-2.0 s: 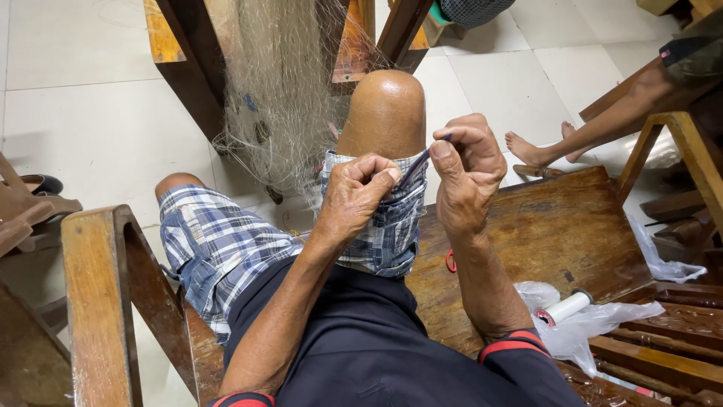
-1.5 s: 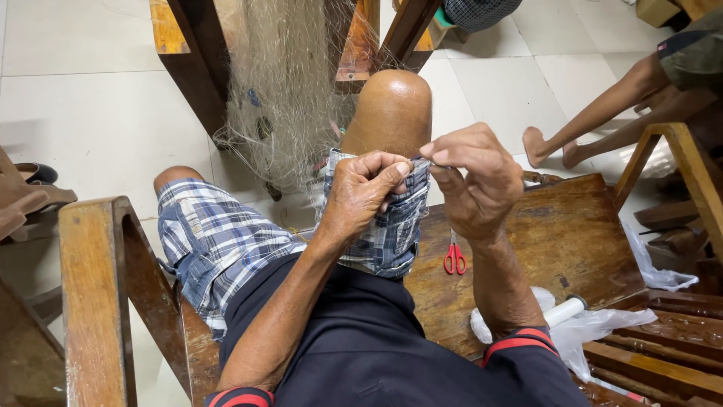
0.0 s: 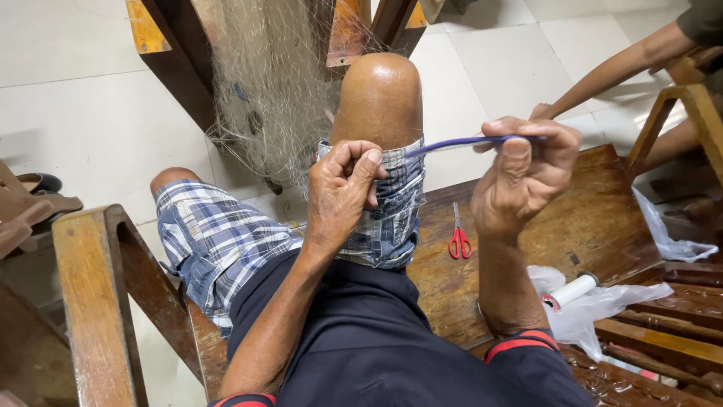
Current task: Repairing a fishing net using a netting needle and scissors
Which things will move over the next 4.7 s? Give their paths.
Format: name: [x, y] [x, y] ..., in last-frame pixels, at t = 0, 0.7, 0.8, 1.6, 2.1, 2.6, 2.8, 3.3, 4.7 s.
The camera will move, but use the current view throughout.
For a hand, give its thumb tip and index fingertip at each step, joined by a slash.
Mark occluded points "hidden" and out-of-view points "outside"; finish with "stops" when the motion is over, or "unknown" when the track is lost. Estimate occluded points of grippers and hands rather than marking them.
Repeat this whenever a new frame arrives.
blue netting needle: [472, 140] [480, 120] [479, 120] [455, 151] [406, 194] [403, 201] [403, 202] [404, 215] [389, 218]
translucent fishing net: [269, 90] [278, 88] [278, 88] [272, 88] [273, 87] [272, 88] [272, 89] [274, 87] [283, 87]
left hand: [376, 152]/[379, 149] [417, 142]/[416, 135] [416, 151]/[416, 139] [402, 152]/[403, 156] [396, 153]/[391, 153] [389, 150]/[383, 149] [386, 147]/[380, 147] [385, 147]/[378, 145] [371, 146]/[364, 144]
right hand: [524, 140]/[528, 134] [531, 100]/[529, 97] [528, 100]/[528, 97] [501, 127]/[500, 122] [432, 164]/[433, 161] [425, 171]/[423, 167] [426, 171]/[424, 167] [401, 180]/[406, 174] [383, 184]/[385, 174]

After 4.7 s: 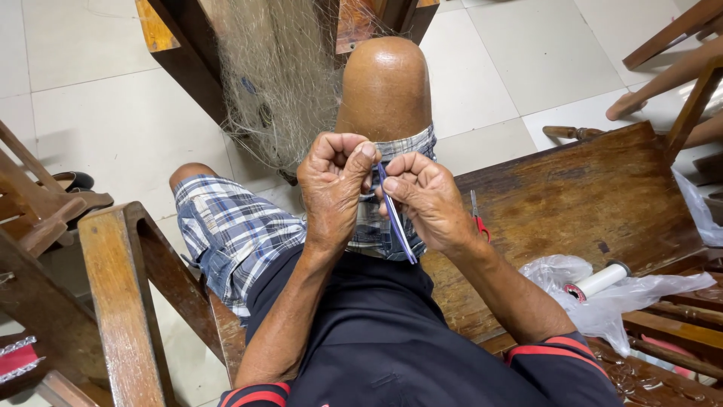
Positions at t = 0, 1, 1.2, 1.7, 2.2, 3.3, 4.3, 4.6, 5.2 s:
blue netting needle: [394, 215] [385, 186] [386, 182] [394, 165] [411, 158] [451, 122] [434, 149] [446, 149] [469, 151]
translucent fishing net: [277, 85] [270, 86] [268, 86] [264, 87] [255, 89] [244, 98] [234, 101] stops
left hand: [371, 142]/[364, 140] [372, 143]/[365, 141] [371, 141]/[365, 140] [376, 138]/[370, 138] [393, 131]/[386, 132] [405, 126]/[399, 128] [403, 125]/[399, 130] [402, 124]/[397, 128] [396, 122]/[392, 129]
right hand: [386, 180]/[389, 169] [390, 164]/[399, 137] [392, 161]/[397, 144] [410, 149]/[408, 148] [435, 145]/[437, 146] [491, 107]/[490, 104] [437, 126]/[442, 114] [451, 80]/[455, 64] [493, 69]/[502, 56]

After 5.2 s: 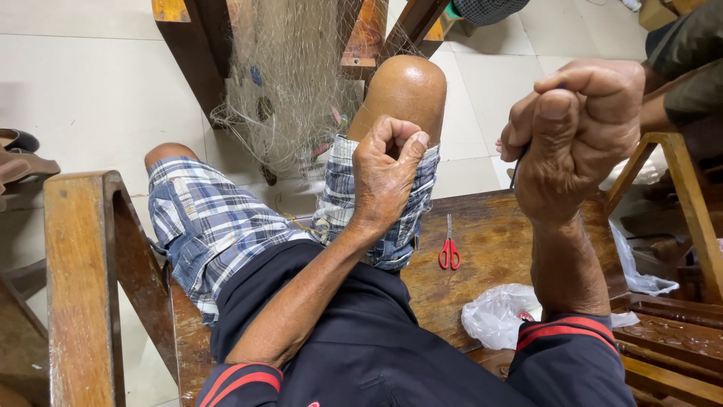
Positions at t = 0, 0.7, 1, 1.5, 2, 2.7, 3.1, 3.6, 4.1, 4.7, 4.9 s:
blue netting needle: [519, 164] [521, 172] [519, 175] [500, 128] [484, 88] [483, 66] [473, 66] [477, 65] [498, 80] [545, 112] [538, 106]
translucent fishing net: [285, 81] [293, 73] [337, 66] stops
left hand: [422, 134]/[418, 140] [410, 136]/[405, 133] [385, 138]/[383, 122] [472, 180]/[473, 158] [525, 80]/[510, 85] [520, 29]/[505, 48] [511, 16]/[487, 51] [519, 26]/[500, 46] [536, 47]/[497, 58] [566, 109]/[555, 108] [563, 104]/[555, 95]
right hand: [564, 96]/[557, 90] [585, 86]/[571, 88] [572, 111]/[557, 108] [473, 166]/[457, 151] [425, 149]/[435, 141] [430, 142]/[428, 147] [429, 143]/[426, 148] [435, 148]/[435, 136] [435, 140]/[443, 130] [537, 154]/[554, 114] [523, 120]/[565, 85]

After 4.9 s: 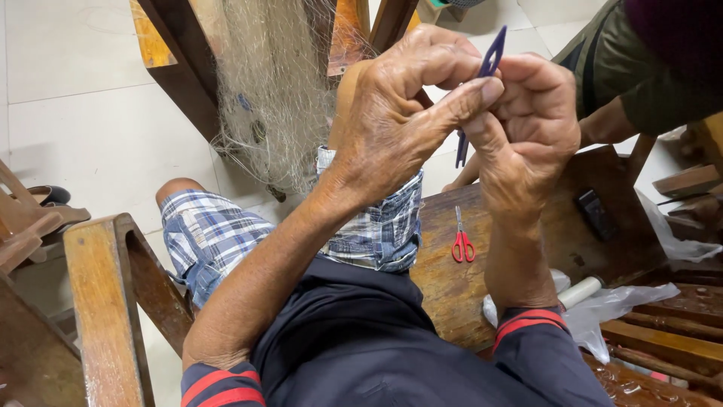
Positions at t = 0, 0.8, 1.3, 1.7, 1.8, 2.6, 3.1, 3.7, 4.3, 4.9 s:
blue netting needle: [480, 90] [507, 74] [544, 57] [544, 54] [543, 56] [566, 105] [533, 91] [547, 72] [516, 150] [438, 180]
translucent fishing net: [273, 93] [271, 85] [271, 85] [276, 80] [278, 80] [276, 81] [277, 80] [282, 73] [282, 80] [272, 80]
left hand: [497, 85]/[491, 77] [410, 131]/[434, 120] [395, 129]/[410, 141] [406, 134]/[412, 140] [404, 132]/[411, 139] [403, 127]/[407, 132] [398, 136]/[419, 122] [404, 132]/[415, 131] [403, 114]/[399, 119] [398, 115]/[401, 107]
right hand: [470, 106]/[509, 63] [496, 91]/[499, 51] [541, 66]/[532, 33] [547, 58]/[533, 31] [550, 56]/[534, 32] [563, 94]/[543, 117] [557, 72]/[540, 59] [545, 82]/[531, 67] [510, 151]/[510, 147] [438, 186]/[429, 181]

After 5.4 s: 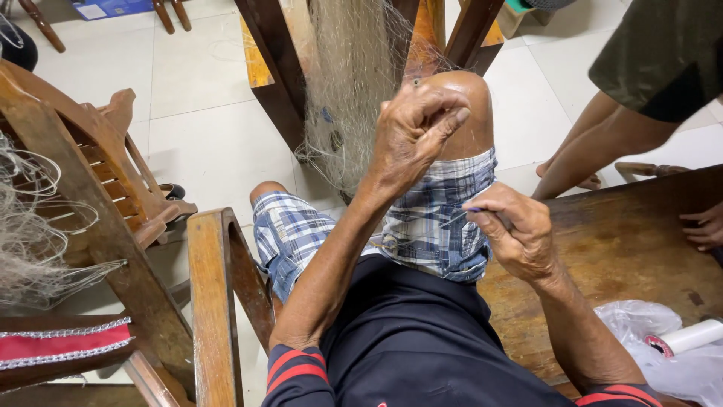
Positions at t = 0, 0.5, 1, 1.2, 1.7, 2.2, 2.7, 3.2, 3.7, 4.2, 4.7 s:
blue netting needle: [465, 213] [465, 204] [502, 141] [506, 143] [480, 154] [477, 145] [493, 111] [500, 62] [509, 61] [526, 54] [584, 63]
left hand: [470, 112]/[474, 107] [473, 118]/[476, 116] [476, 132]/[476, 135] [476, 136]/[475, 140] [469, 136]/[475, 134] [470, 135]/[471, 135] [466, 129]/[464, 137] [464, 130]/[466, 134] [463, 128]/[463, 130] [472, 140]/[475, 112] [509, 147]/[507, 140]
right hand: [475, 211]/[466, 205] [467, 201]/[460, 195] [501, 152]/[500, 138] [502, 145]/[493, 135] [488, 149]/[473, 142] [479, 148]/[475, 140] [495, 106]/[489, 104] [516, 51]/[505, 43] [524, 54]/[508, 44] [548, 44]/[518, 30] [598, 53]/[568, 39]

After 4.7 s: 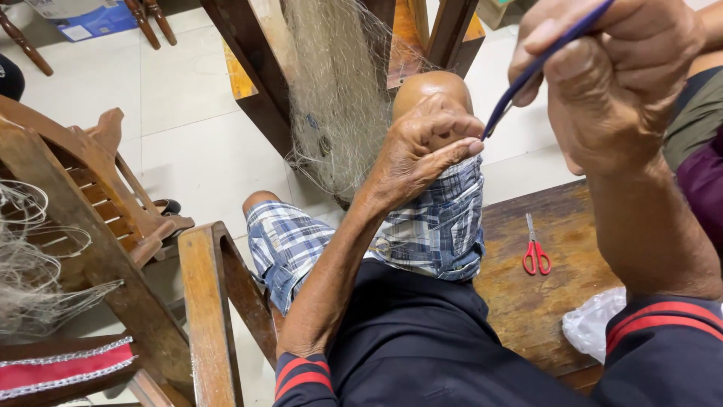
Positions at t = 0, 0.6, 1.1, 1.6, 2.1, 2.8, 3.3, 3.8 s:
blue netting needle: [542, 59] [553, 55] [550, 54] [541, 80] [531, 99] [542, 96] [506, 99] [513, 75]
left hand: [483, 145]/[481, 138] [479, 139]/[471, 145] [480, 151]/[479, 109] [422, 168]/[384, 124] [406, 190]/[378, 150] [361, 172]/[353, 148] [444, 158]/[433, 142] [463, 179]/[465, 147]
right hand: [552, 48]/[526, 35] [559, 42]/[543, 29] [562, 46]/[552, 32] [562, 68]/[560, 51] [553, 87]/[541, 76] [573, 87]/[577, 78] [531, 85]/[537, 78] [539, 58]/[544, 50]

